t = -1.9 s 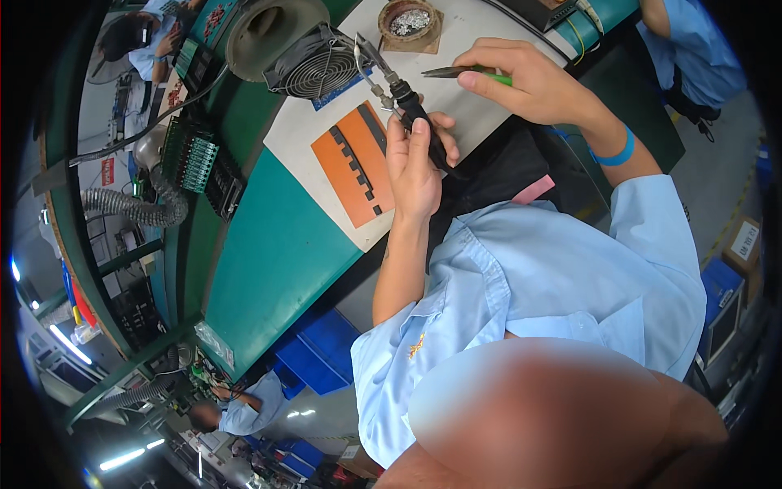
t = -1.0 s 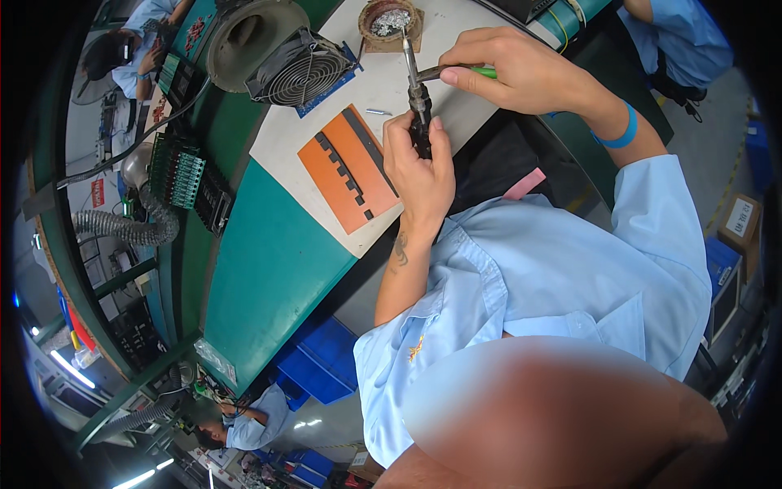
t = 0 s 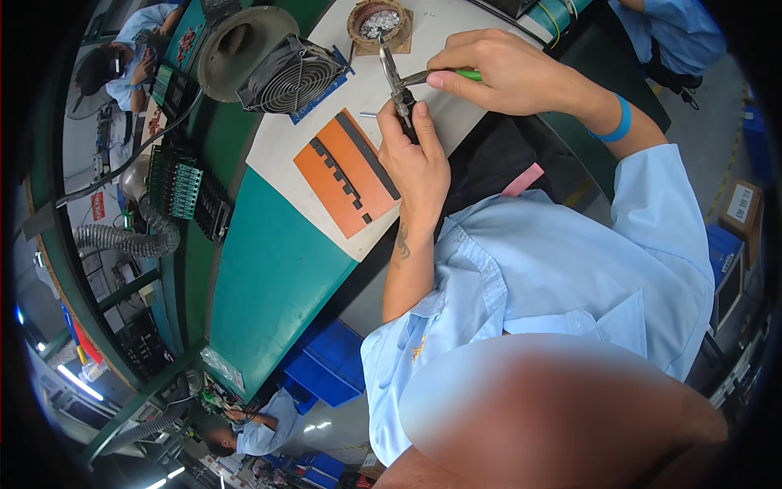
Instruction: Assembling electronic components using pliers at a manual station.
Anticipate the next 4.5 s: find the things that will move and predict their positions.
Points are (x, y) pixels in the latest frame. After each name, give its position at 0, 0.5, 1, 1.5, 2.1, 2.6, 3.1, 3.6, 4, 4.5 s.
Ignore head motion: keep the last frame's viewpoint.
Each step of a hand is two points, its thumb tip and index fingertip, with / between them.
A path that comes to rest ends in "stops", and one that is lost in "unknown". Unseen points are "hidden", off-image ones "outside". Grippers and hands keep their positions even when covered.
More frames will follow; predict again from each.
black soldering iron with feed tube: (404, 108) (408, 106) (414, 103) (395, 113) (417, 108) (420, 107) (416, 114) (401, 107) (421, 113) (402, 115)
green-handled pliers: (440, 76) (443, 79) (448, 76) (444, 58) (446, 77) (445, 31) (436, 29) (452, 73) (457, 79) (445, 29)
metal soldering iron sleeve with nut: (391, 68) (400, 69) (403, 66) (373, 77) (408, 69) (408, 72) (395, 74) (384, 73) (403, 78) (381, 87)
worn dark soldering tip: (381, 42) (393, 43) (393, 42) (357, 57) (402, 45) (392, 48) (381, 52) (372, 50) (393, 58) (365, 66)
left hand: (423, 107)/(405, 104) (424, 106)/(412, 107) (416, 102)/(430, 103) (396, 112)/(413, 104) (433, 103)/(433, 108) (439, 114)/(452, 107) (413, 115)/(432, 103) (417, 104)/(417, 109) (423, 113)/(437, 112) (407, 115)/(418, 104)
right hand: (442, 77)/(447, 71) (443, 82)/(449, 78) (446, 80)/(448, 75) (443, 64)/(437, 56) (450, 81)/(446, 75) (429, 79)/(423, 35) (416, 61)/(420, 22) (454, 81)/(447, 65) (456, 108)/(445, 85) (424, 81)/(426, 36)

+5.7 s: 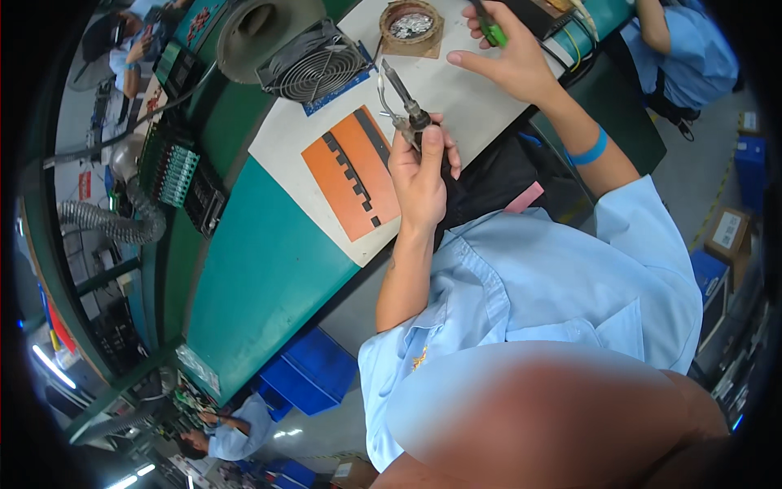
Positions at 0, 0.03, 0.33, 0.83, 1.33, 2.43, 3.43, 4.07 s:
green-handled pliers: (486, 20) (485, 24) (481, 16) (435, 43) (472, 17) (422, 13) (436, 79) hidden
metal soldering iron sleeve with nut: (401, 89) (397, 88) (400, 88) (410, 84) (391, 86) (390, 15) hidden hidden
worn dark soldering tip: (385, 64) (382, 64) (386, 64) (398, 61) (376, 61) (379, 87) (388, 79) hidden
right hand: (447, 59)/(453, 20) (449, 54)/(455, 18) (441, 54)/(455, 12) (414, 105)/(413, 48) (446, 50)/(446, 16) (411, 14)/(422, 12) (433, 87)/(434, 79) outside

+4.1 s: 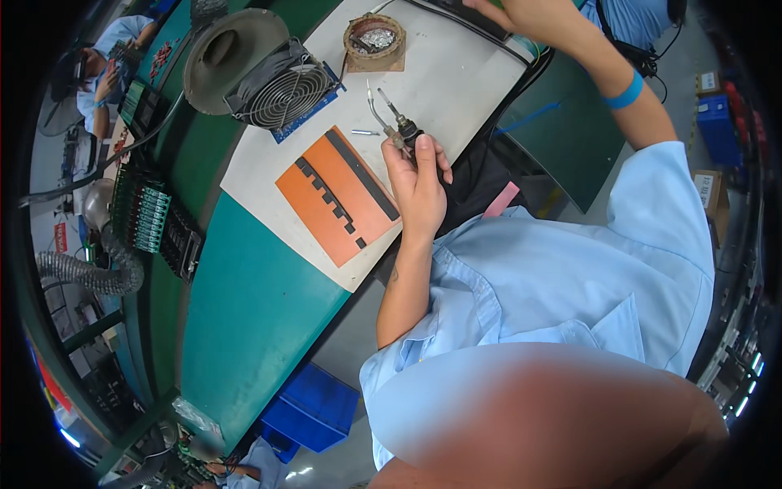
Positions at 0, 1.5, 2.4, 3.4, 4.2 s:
black soldering iron with feed tube: (411, 134) hidden (410, 138) (401, 177) (418, 167)
green-handled pliers: hidden hidden (442, 76) (450, 104) (450, 104)
shiny silver soldering tip: (365, 132) (365, 132) (365, 132) (377, 101) (392, 114)
right hand: (475, 1)/outside outside (446, 76)/(442, 66) (380, 103)/(376, 101) (386, 113)/(354, 84)

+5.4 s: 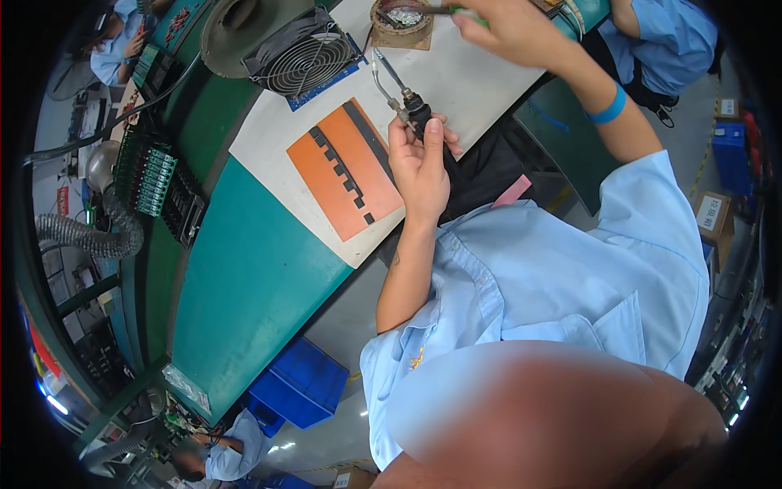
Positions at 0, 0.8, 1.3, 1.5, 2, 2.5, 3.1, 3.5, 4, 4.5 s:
black soldering iron with feed tube: (418, 112) (424, 108) (426, 108) (427, 108) (428, 120) (444, 125) (497, 128) stops
green-handled pliers: (452, 11) (436, 11) (422, 12) (416, 13) (461, 11) (483, 37) (577, 63) (597, 76) (588, 68) (593, 67)
shiny silver soldering tip: (385, 64) (395, 60) (397, 58) (397, 58) (393, 53) (408, 56) (492, 44) stops
metal soldering iron sleeve with nut: hidden (388, 16) (386, 28) (385, 34) (408, 78) (422, 82) (502, 72) stops
right hand: (462, 33)/(449, 12) outside unknown

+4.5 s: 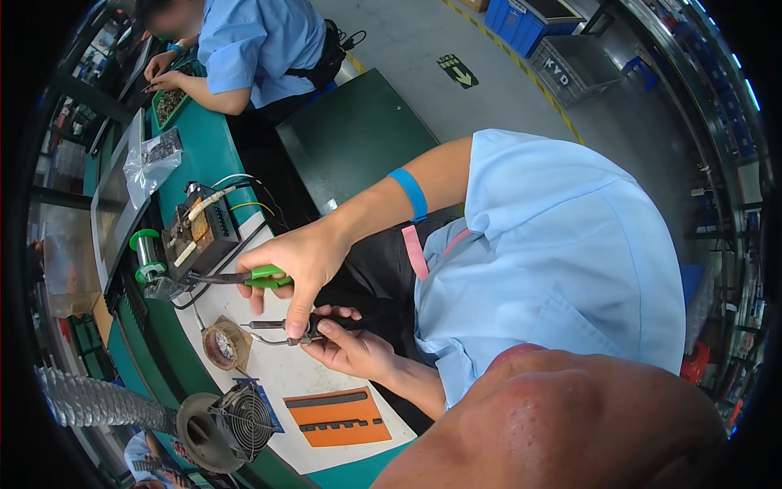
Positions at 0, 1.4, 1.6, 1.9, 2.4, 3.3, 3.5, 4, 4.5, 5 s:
black soldering iron with feed tube: (316, 328) (311, 353) (312, 355) (314, 358) (313, 365) (307, 373) (308, 372) (311, 358) (303, 359) (297, 360)
green-handled pliers: (244, 278) (241, 340) (242, 337) (244, 341) (258, 342) (271, 344) (281, 350) (285, 339) (279, 337) (271, 327)
shiny silver soldering tip: (246, 324) (254, 353) (255, 355) (257, 358) (263, 365) (256, 381) (258, 378) (261, 350) (250, 346) (248, 360)
metal soldering iron sleeve with nut: (269, 324) (274, 357) (276, 356) (279, 358) (282, 364) (276, 377) (278, 375) (280, 352) (271, 350) (267, 359)
left hand: (316, 323)/(301, 314) (322, 351)/(305, 346) unknown
right hand: (300, 334)/(257, 300) (296, 357)/(250, 351) (303, 359)/(258, 354) (290, 355)/(257, 353) (271, 344)/(259, 340) (278, 340)/(266, 340) (294, 346)/(281, 347) (295, 333)/(284, 338) (290, 333)/(279, 333) (282, 320)/(271, 318)

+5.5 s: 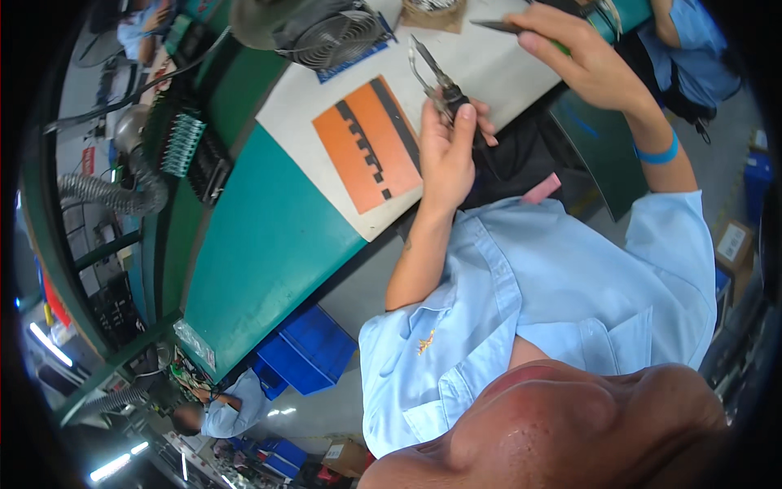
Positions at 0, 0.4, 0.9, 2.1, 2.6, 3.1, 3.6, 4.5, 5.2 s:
green-handled pliers: (517, 28) (508, 44) (515, 46) (505, 34) (488, 56) stops
metal soldering iron sleeve with nut: (431, 64) (443, 64) (450, 64) (444, 66) (430, 58) (434, 52) stops
left hand: (470, 108)/(461, 87) (481, 114)/(471, 99) (488, 114)/(471, 107) (482, 112)/(477, 102) (477, 104)/(470, 86) (487, 102)/(461, 76) (486, 104)/(461, 80) stops
right hand: (524, 46)/(512, 33) (517, 53)/(512, 49) (498, 48)/(496, 44) (541, 55)/(544, 52) (500, 67)/(493, 46) (606, 31)/(612, 19) (604, 21)/(611, 27) (604, 39)/(622, 24) (520, 92)/(517, 55)

